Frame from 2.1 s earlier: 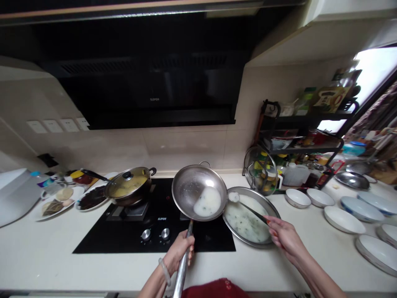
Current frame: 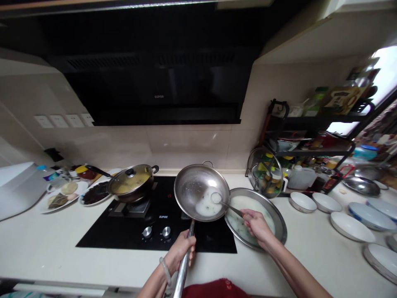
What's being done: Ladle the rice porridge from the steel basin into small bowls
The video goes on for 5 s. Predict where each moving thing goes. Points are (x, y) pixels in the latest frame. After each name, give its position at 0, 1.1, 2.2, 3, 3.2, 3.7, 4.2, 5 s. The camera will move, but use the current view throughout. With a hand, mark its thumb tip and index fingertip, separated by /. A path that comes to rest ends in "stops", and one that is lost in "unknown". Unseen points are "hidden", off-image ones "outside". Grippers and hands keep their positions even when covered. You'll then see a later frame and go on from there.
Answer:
steel ladle with dark handle: (231, 208) (250, 209) (231, 203) (229, 214) (231, 212) (234, 206) (234, 207) (269, 217)
right hand: (242, 215)/(239, 211) (268, 222)/(265, 218) (242, 214)/(236, 208) (240, 221)/(239, 217) (244, 218)/(242, 213) (247, 215)/(244, 211) (249, 216)/(245, 211) (289, 233)/(281, 227)

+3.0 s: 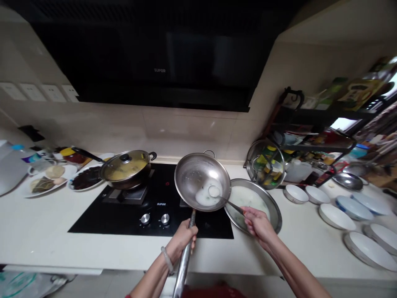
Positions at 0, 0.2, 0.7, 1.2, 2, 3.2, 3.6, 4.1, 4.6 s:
steel ladle with dark handle: (231, 204) (233, 202) (236, 197) (237, 198) (269, 208) (224, 195) (228, 198) (237, 199) (266, 209)
right hand: (242, 212)/(240, 207) (247, 209)/(244, 204) (249, 206)/(246, 202) (252, 207)/(247, 202) (288, 223)/(279, 217) (236, 204)/(230, 200) (240, 204)/(237, 201) (255, 208)/(250, 204) (289, 225)/(281, 219)

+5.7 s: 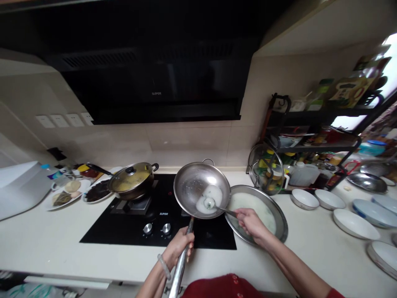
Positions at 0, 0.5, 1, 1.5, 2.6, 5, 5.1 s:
steel ladle with dark handle: (224, 209) (229, 210) (234, 209) (267, 218) hidden hidden (227, 206)
right hand: (237, 215)/(233, 214) (245, 217)/(241, 213) (255, 218)/(250, 214) (290, 234)/(283, 228) unknown

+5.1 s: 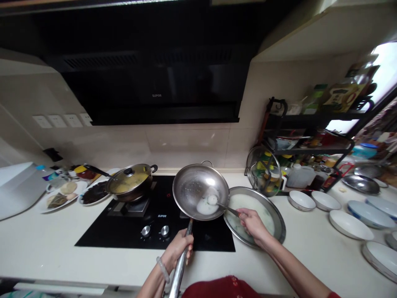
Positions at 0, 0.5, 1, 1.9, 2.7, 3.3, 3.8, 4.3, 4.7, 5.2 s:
steel ladle with dark handle: (226, 208) (233, 209) (263, 221) (226, 205) (240, 210) (263, 223) (266, 221) (264, 221) (262, 213) (230, 201)
right hand: (239, 214)/(234, 212) (250, 219)/(247, 214) (284, 239)/(276, 231) (238, 215)/(232, 209) (259, 221)/(255, 215) (285, 246)/(274, 236) (294, 253)/(277, 237) (294, 258)/(275, 239) (281, 234)/(274, 227) (241, 215)/(235, 208)

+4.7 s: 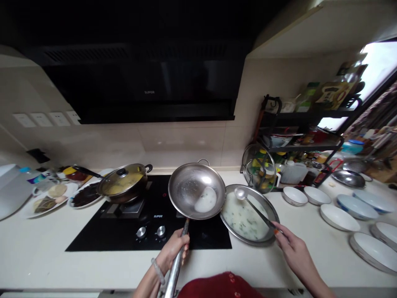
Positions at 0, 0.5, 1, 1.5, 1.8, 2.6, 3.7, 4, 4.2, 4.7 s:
steel ladle with dark handle: (257, 209) (226, 199) (224, 208) (242, 209) (261, 219) (226, 202) (235, 210) (252, 214) (260, 222) (265, 217)
right hand: (276, 230)/(269, 223) (236, 212)/(231, 206) (237, 214)/(235, 212) (263, 219)/(258, 215) (281, 234)/(273, 229) (241, 213)/(234, 207) (254, 220)/(249, 215) (274, 229)/(268, 223) (280, 234)/(273, 229) (286, 242)/(277, 231)

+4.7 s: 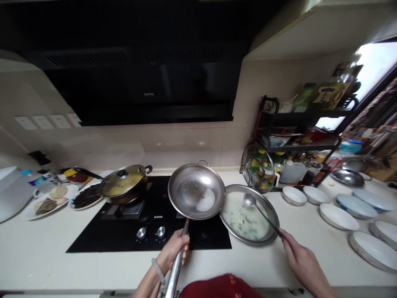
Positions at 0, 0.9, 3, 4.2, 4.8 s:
steel ladle with dark handle: (264, 216) (218, 206) (261, 220) (224, 191) (231, 217)
right hand: (285, 241)/(276, 230) (240, 219)/(225, 209) (282, 235)/(275, 232) (239, 206)/(231, 198) (266, 241)/(241, 226)

